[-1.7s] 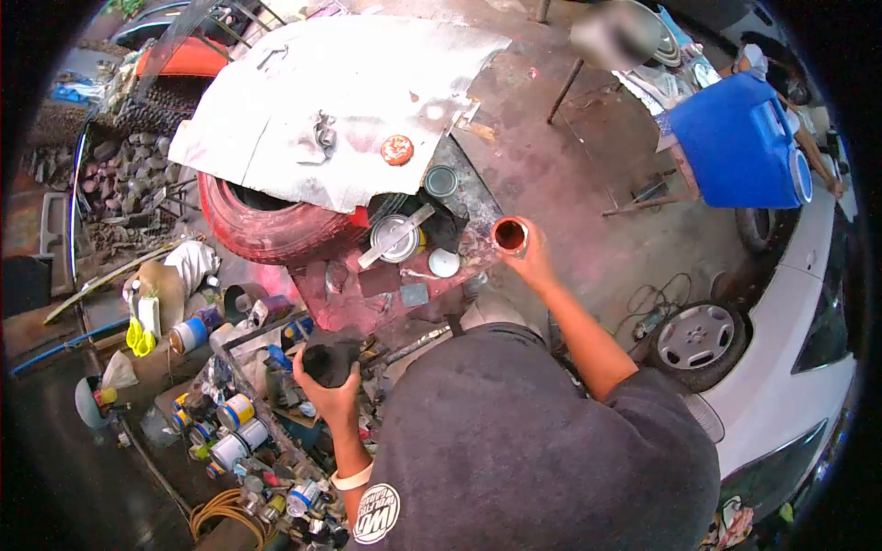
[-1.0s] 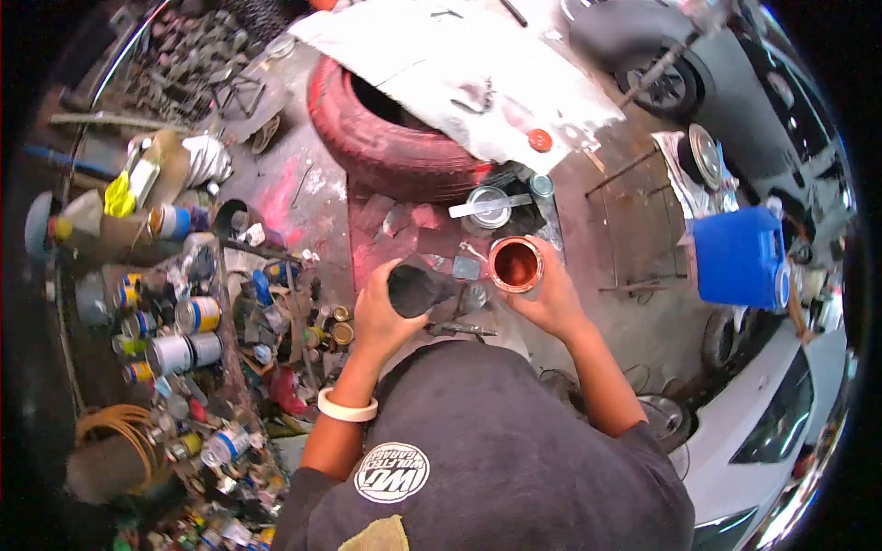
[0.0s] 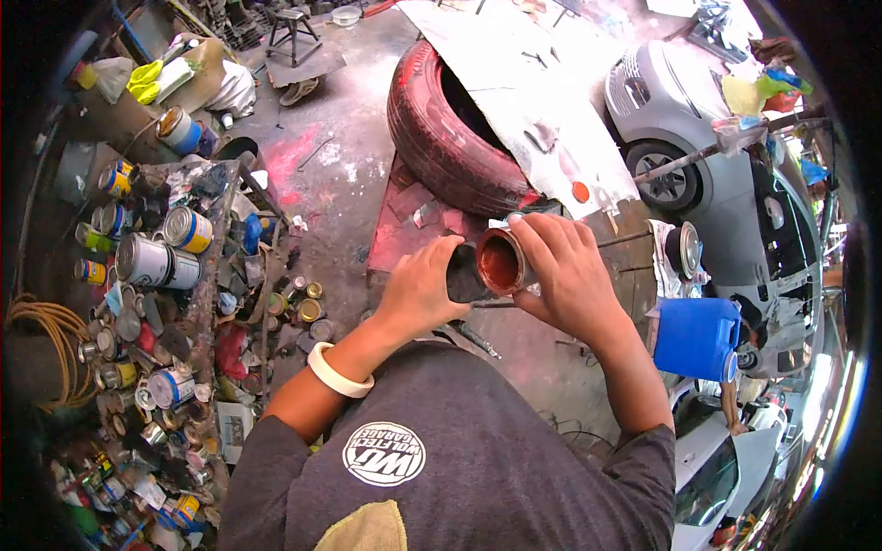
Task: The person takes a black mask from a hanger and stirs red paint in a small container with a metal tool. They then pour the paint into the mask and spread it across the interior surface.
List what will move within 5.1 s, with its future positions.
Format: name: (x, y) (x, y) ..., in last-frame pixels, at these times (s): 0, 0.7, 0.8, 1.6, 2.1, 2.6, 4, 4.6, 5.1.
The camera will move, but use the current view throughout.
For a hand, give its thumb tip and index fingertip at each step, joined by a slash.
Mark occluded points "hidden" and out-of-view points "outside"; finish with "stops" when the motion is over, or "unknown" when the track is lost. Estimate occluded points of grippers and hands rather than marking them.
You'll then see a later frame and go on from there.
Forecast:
small can of red paint: (506, 260) (515, 268) (516, 270) (522, 274) (526, 274) (537, 275) (561, 280) (566, 284) (567, 291)
cup covered with black mask: (464, 274) (469, 283) (469, 285) (474, 288) (473, 286) (476, 290) (479, 295) (481, 299) (483, 302)
left hand: (463, 305)/(459, 239) (466, 311)/(465, 251) (466, 313)/(467, 253) (468, 316)/(469, 255) (468, 314)/(470, 254) (468, 318)/(470, 258) (470, 323)/(473, 264) (472, 326)/(476, 267) (473, 329)/(477, 270)
right hand: (528, 289)/(517, 220) (538, 298)/(526, 228) (539, 298)/(529, 230) (542, 302)/(536, 232) (547, 302)/(540, 230) (554, 304)/(553, 233) (576, 309)/(582, 234) (577, 313)/(589, 240) (579, 315)/(588, 251)

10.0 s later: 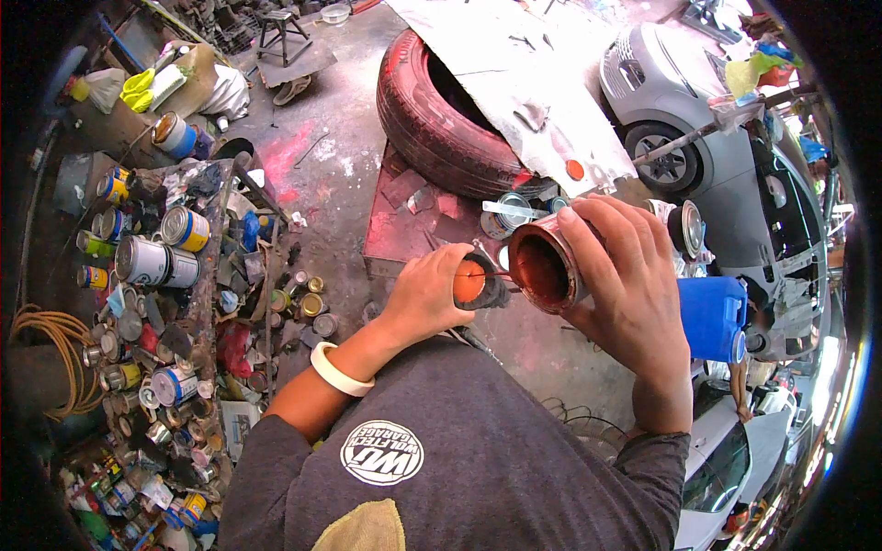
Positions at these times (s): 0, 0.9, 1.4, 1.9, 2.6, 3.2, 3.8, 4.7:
small can of red paint: (549, 266) (509, 279) (521, 274) (560, 272) (607, 281) (559, 262) (554, 237) (563, 238)
cup covered with black mask: (477, 281) (472, 284) (472, 285) (483, 282) (492, 261) (505, 246) (519, 242) (533, 250)
left hand: (469, 308)/(470, 248) (476, 315)/(475, 243) (474, 314)/(474, 245) (476, 313)/(479, 246) (493, 284)/(486, 227) (512, 269)/(499, 215) (523, 265)/(512, 209) (531, 271)/(520, 223)
right hand: (568, 283)/(560, 219) (534, 297)/(511, 242) (532, 303)/(536, 230) (530, 307)/(578, 239) (589, 288)/(624, 276) (551, 268)/(574, 258) (547, 246)/(569, 234) (560, 248)/(556, 246)

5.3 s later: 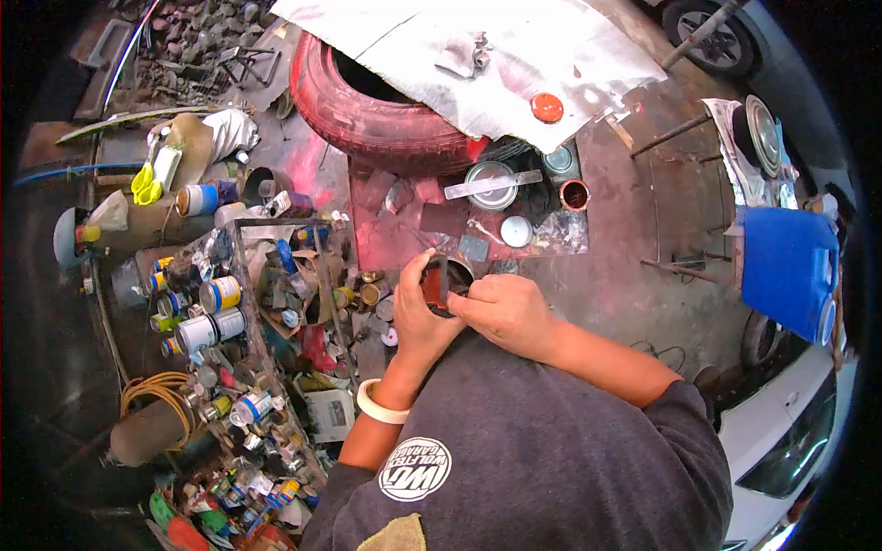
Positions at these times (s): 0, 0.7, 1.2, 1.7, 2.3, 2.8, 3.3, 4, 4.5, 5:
cup covered with black mask: (445, 282) (434, 288) (411, 298) (417, 299) (420, 298) (424, 290) (427, 281) (446, 279) (450, 289) (449, 290)
flat metal stirring stick: (493, 183) (493, 183) (493, 183) (493, 183) (493, 183) (493, 183) (502, 196) (458, 309) (461, 313) (456, 319)
left hand: (470, 300)/(425, 253) (452, 303)/(409, 262) (441, 313)/(389, 276) (444, 313)/(389, 277) (447, 314)/(395, 278) (446, 307)/(391, 271) (448, 299)/(393, 260) (461, 299)/(415, 256) (469, 308)/(423, 263) (469, 311)/(422, 266)
right hand: (467, 315)/(455, 303) (449, 334)/(438, 326) (426, 317)/(426, 311) (439, 289)/(442, 272) (441, 328)/(430, 318) (526, 182)/(523, 191) (540, 178)/(536, 185) (472, 324)/(455, 313) (466, 329)/(446, 318) (462, 339)/(439, 328)

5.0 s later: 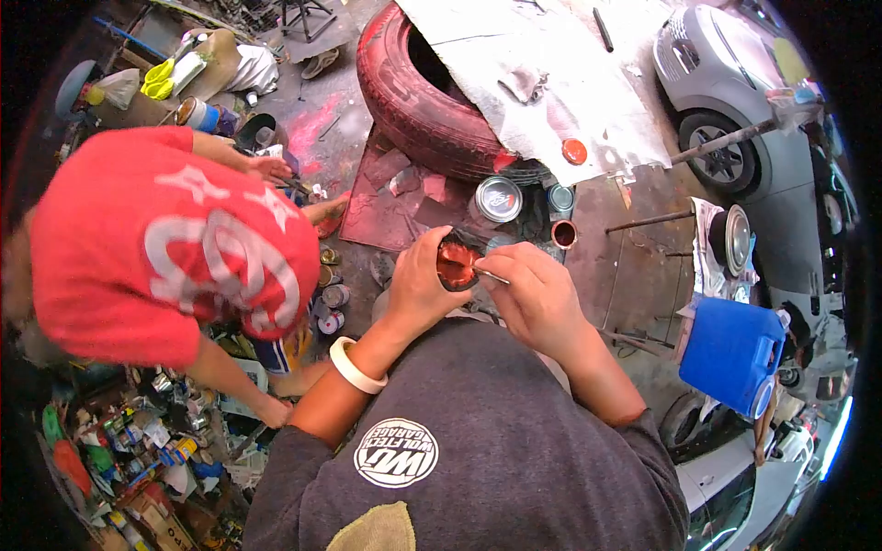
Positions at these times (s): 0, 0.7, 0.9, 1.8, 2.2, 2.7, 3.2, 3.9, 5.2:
cup covered with black mask: (459, 262) (458, 264) (458, 264) (461, 261) (462, 261) (462, 261) (465, 264) (463, 261) (432, 241)
flat metal stirring stick: (487, 273) (487, 270) (490, 272) (497, 272) (497, 271) (497, 268) (495, 277) (493, 270) (443, 250)
left hand: (467, 290)/(446, 229) (464, 292)/(444, 231) (465, 292)/(444, 231) (467, 288)/(448, 228) (469, 285)/(449, 227) (467, 288)/(449, 227) (469, 292)/(452, 230) (468, 290)/(450, 228) (432, 272)/(420, 206)
right hand: (490, 290)/(485, 266) (490, 278)/(486, 264) (490, 278)/(486, 263) (497, 274)/(493, 261) (498, 273)/(495, 260) (500, 273)/(493, 258) (489, 285)/(495, 254) (489, 280)/(496, 253) (439, 266)/(450, 237)

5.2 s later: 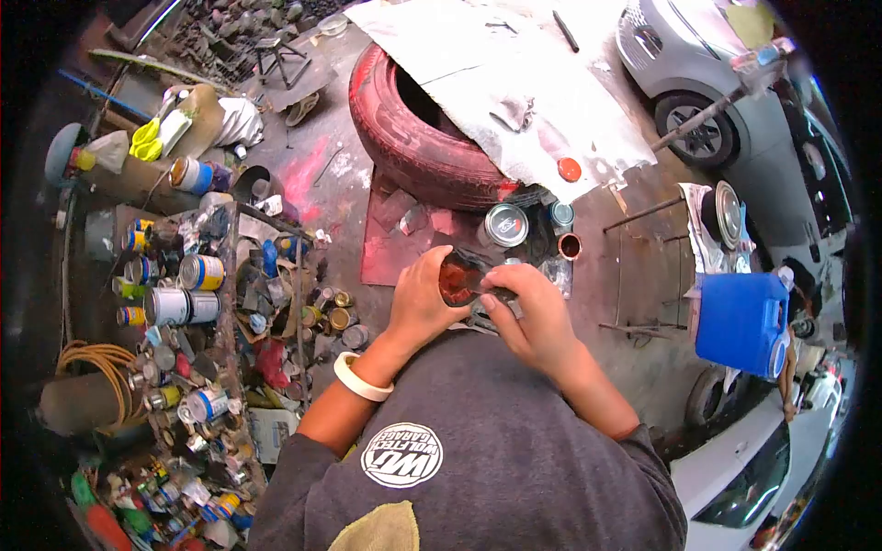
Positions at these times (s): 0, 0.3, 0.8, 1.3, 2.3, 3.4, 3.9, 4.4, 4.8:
cup covered with black mask: (462, 278) (440, 279) (414, 284) (410, 285) (419, 280) stops
flat metal stirring stick: (487, 291) (451, 297) (429, 303) (408, 308) (418, 296) stops
left hand: (465, 306)/(447, 249) (442, 304)/(426, 249) (416, 307)/(400, 253) (410, 308)/(395, 256) (419, 304)/(405, 251) stops
right hand: (484, 304)/(492, 279) (446, 308)/(455, 286) unknown

